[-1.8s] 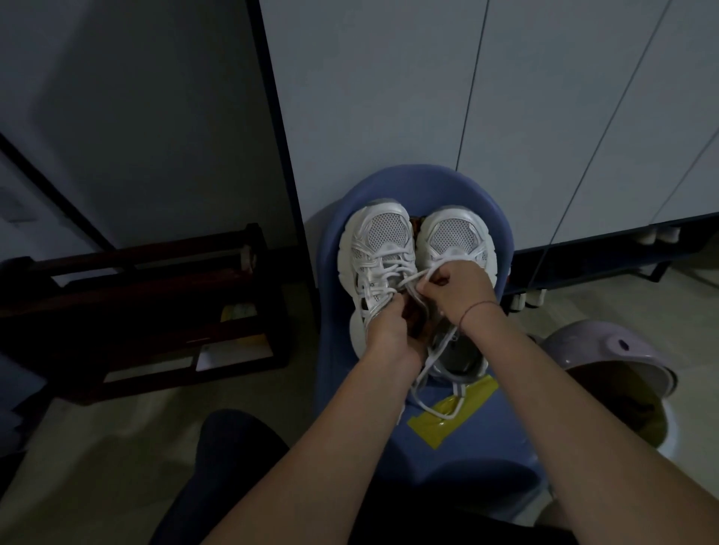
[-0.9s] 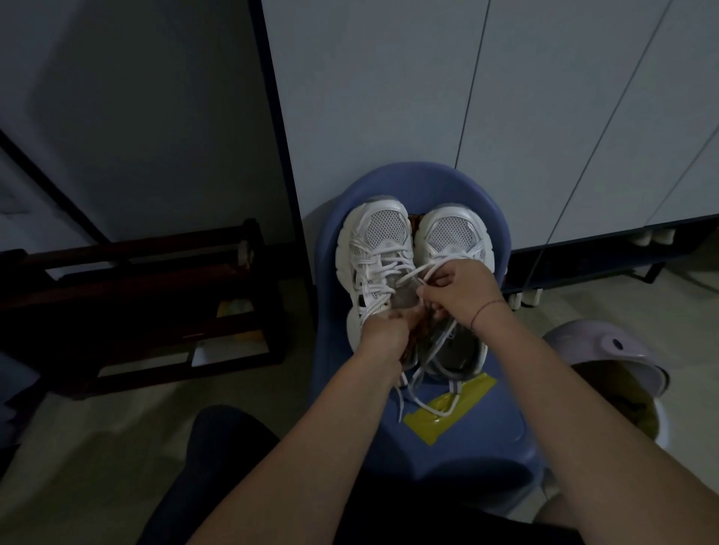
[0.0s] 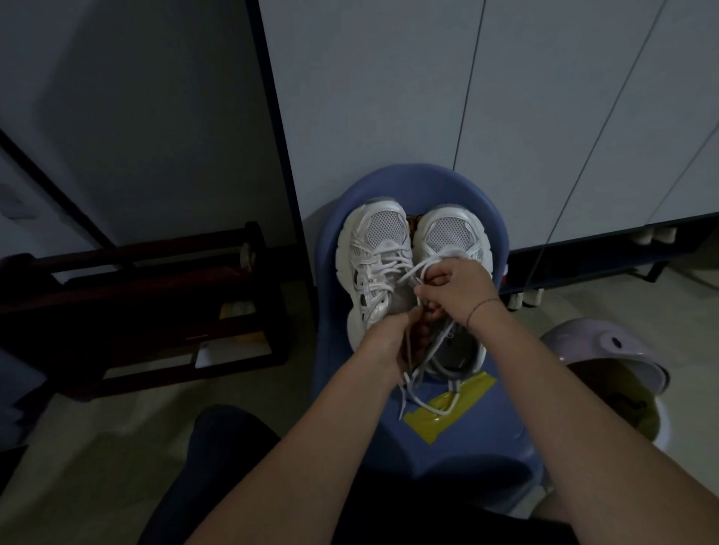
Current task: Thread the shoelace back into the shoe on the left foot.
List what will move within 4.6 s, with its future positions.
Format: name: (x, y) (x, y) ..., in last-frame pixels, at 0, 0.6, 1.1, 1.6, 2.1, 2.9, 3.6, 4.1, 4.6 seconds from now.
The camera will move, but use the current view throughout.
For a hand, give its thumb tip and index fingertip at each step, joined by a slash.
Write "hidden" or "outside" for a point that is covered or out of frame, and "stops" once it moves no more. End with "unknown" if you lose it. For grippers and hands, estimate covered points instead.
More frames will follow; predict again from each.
white shoelace: (407, 288) (409, 293) (413, 293) (384, 291) (392, 283) (388, 273) (390, 278) stops
left hand: (421, 310)/(434, 318) (414, 308)/(429, 318) (428, 370)/(433, 383) (386, 289)/(391, 311) (365, 283)/(371, 307) (354, 280)/(360, 276) (378, 292)/(371, 286) (372, 287)/(375, 290) (394, 293)/(375, 303)
right hand: (417, 288)/(423, 288) (415, 288)/(419, 282) (416, 287)/(419, 276) (394, 281)/(380, 278) (431, 249)/(422, 232) (391, 307)/(392, 322) (388, 306)/(372, 301) (393, 307)/(373, 293) (391, 307)/(379, 309)

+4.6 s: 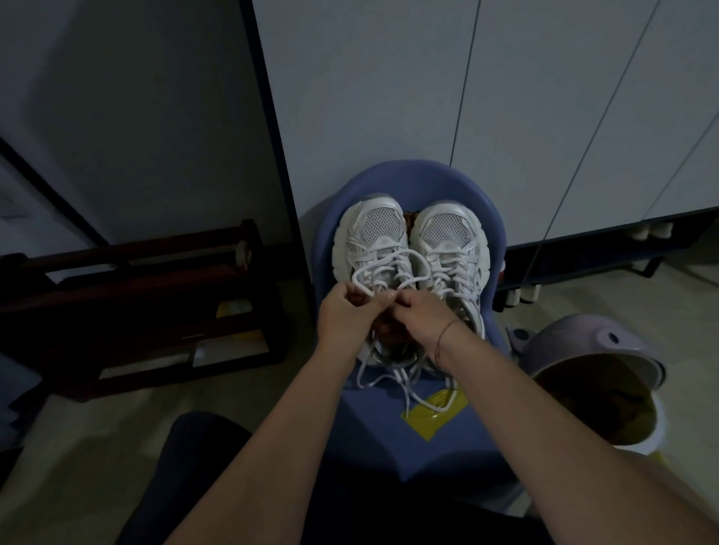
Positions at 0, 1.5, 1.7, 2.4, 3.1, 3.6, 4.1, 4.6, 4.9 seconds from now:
white shoelace: (388, 275) (383, 300) (380, 292) (384, 303) (382, 294) (415, 284) (409, 293) (409, 288) (411, 285)
left hand: (390, 291)/(372, 301) (372, 293)/(376, 289) (373, 293)/(374, 292) (377, 294)/(372, 291) (368, 306)/(371, 315) (410, 283)/(423, 293) (400, 300)/(415, 320) (407, 299)/(424, 313) (402, 295)/(412, 310)
right hand: (388, 304)/(376, 306) (421, 360)/(425, 366) (377, 311)/(381, 313) (391, 350)/(403, 365) (371, 313)/(369, 319) (421, 257)/(410, 263) (419, 274)/(409, 285) (423, 280)/(416, 291) (427, 277)/(431, 292)

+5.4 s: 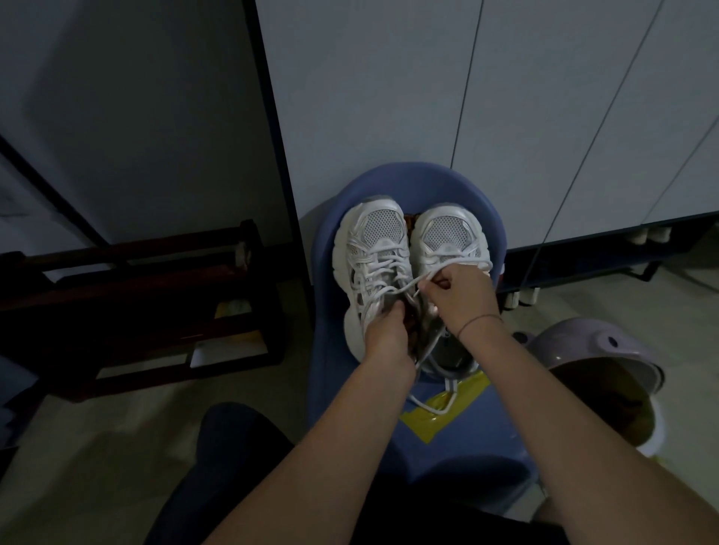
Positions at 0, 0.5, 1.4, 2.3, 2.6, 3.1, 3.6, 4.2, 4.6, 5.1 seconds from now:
white shoelace: (404, 288) (404, 290) (403, 288) (404, 290) (406, 294) (405, 294) (404, 302) (405, 301) (405, 299) (399, 297)
left hand: (401, 303)/(413, 301) (406, 298)/(419, 300) (415, 304)/(426, 304) (412, 302)/(420, 308) (422, 350)/(423, 351) (408, 304)/(424, 308) (415, 315)/(432, 328) (424, 358)/(434, 368) (411, 326)/(425, 333) (379, 304)/(389, 332)
right hand: (420, 275)/(427, 287) (414, 283)/(422, 294) (412, 294)/(420, 298) (414, 296)/(419, 295) (413, 299)/(421, 300) (414, 299)/(424, 300) (417, 294)/(416, 284) (412, 299)/(414, 287) (412, 298)/(414, 286) (411, 289)/(413, 283)

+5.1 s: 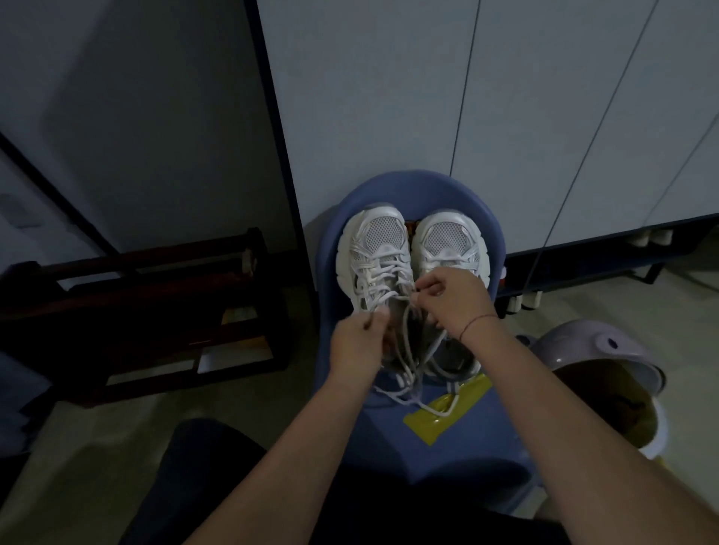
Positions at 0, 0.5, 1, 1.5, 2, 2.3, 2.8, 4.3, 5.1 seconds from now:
white and silver sneaker: (376, 279) (378, 286) (365, 274) (364, 280) (371, 284) (369, 288) (383, 293) (375, 281) (351, 272)
white shoelace: (401, 300) (396, 287) (391, 270) (395, 276) (403, 275) (399, 280) (416, 291) (412, 278) (391, 272)
left hand: (382, 307)/(391, 334) (364, 261)/(368, 279) (341, 243)/(352, 252) (334, 263)/(334, 269) (351, 268)/(340, 275) (344, 265)/(348, 273) (359, 265)/(362, 275) (363, 271)/(342, 284) (338, 266)/(324, 281)
right hand: (413, 292)/(414, 286) (400, 271)/(406, 267) (406, 247)/(413, 260) (416, 269)/(418, 286) (404, 283)/(405, 286) (382, 313)/(390, 315) (420, 291)/(425, 283) (414, 274)/(438, 312) (395, 304)/(399, 297)

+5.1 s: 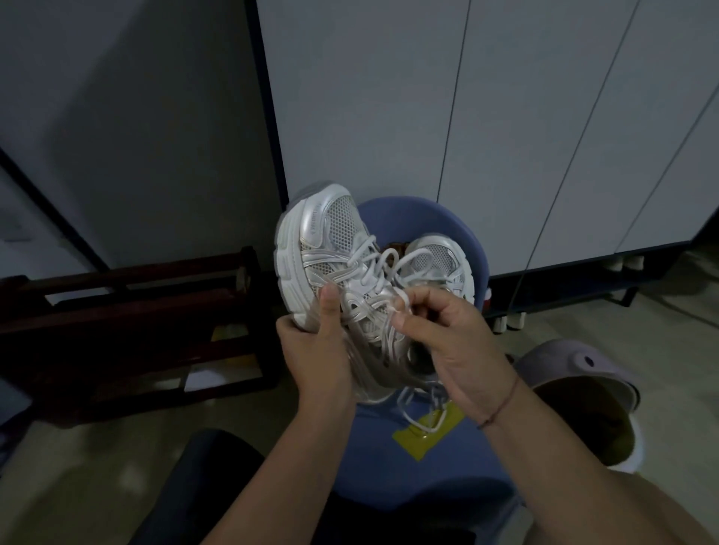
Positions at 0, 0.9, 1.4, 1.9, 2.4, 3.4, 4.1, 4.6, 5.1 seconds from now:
white and silver sneaker: (344, 290) (366, 293) (351, 305) (356, 303) (366, 305) (360, 306) (366, 300) (340, 309) (358, 295)
white shoelace: (382, 290) (411, 300) (398, 288) (391, 288) (397, 288) (403, 293) (400, 297) (381, 293) (406, 314)
left hand: (333, 285)/(318, 299) (356, 294)/(332, 303) (336, 290)/(327, 305) (329, 275)/(333, 292) (335, 275)/(348, 283) (327, 277)/(334, 285) (350, 286)/(335, 299) (319, 276)/(307, 303) (344, 284)/(322, 297)
right hand: (385, 320)/(389, 313) (421, 289)/(429, 341) (393, 303)/(386, 333) (397, 301)/(378, 320) (404, 320)/(405, 305) (421, 286)/(426, 300) (418, 286)/(429, 320) (372, 333)/(377, 340) (411, 307)/(419, 333)

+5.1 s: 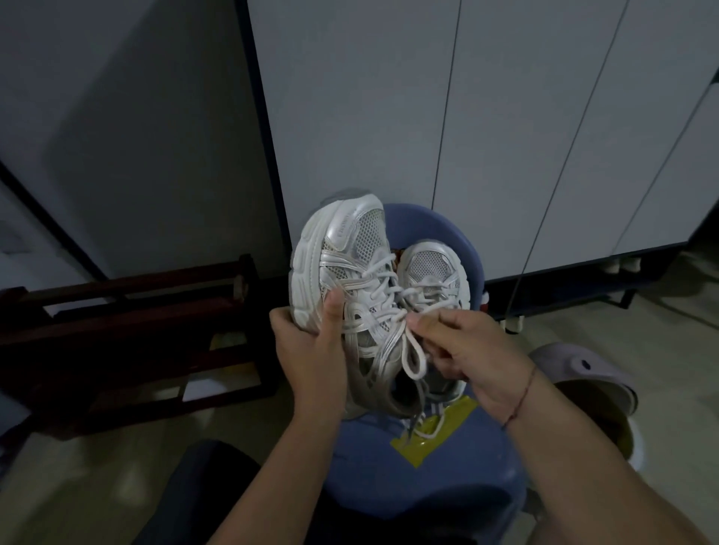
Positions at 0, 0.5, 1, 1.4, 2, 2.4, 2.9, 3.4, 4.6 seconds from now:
white and silver sneaker: (353, 303) (356, 306) (343, 311) (339, 309) (312, 301) (331, 304) (333, 305) (324, 311) (330, 300)
white shoelace: (400, 321) (405, 324) (385, 318) (384, 316) (355, 300) (370, 292) (373, 294) (365, 299) (376, 324)
left hand: (339, 292)/(318, 306) (340, 293)/(317, 304) (308, 283)/(313, 290) (304, 282)/(310, 290) (266, 275)/(281, 291) (294, 277)/(303, 289) (301, 278)/(306, 289) (287, 280)/(300, 300) (292, 274)/(306, 289)
right hand: (405, 314)/(413, 340) (403, 321)/(415, 337) (417, 293)/(399, 323) (389, 350)/(386, 356) (422, 333)/(420, 323) (370, 332)/(371, 326) (372, 330)/(374, 324) (393, 328)/(385, 338) (400, 322)/(406, 334)

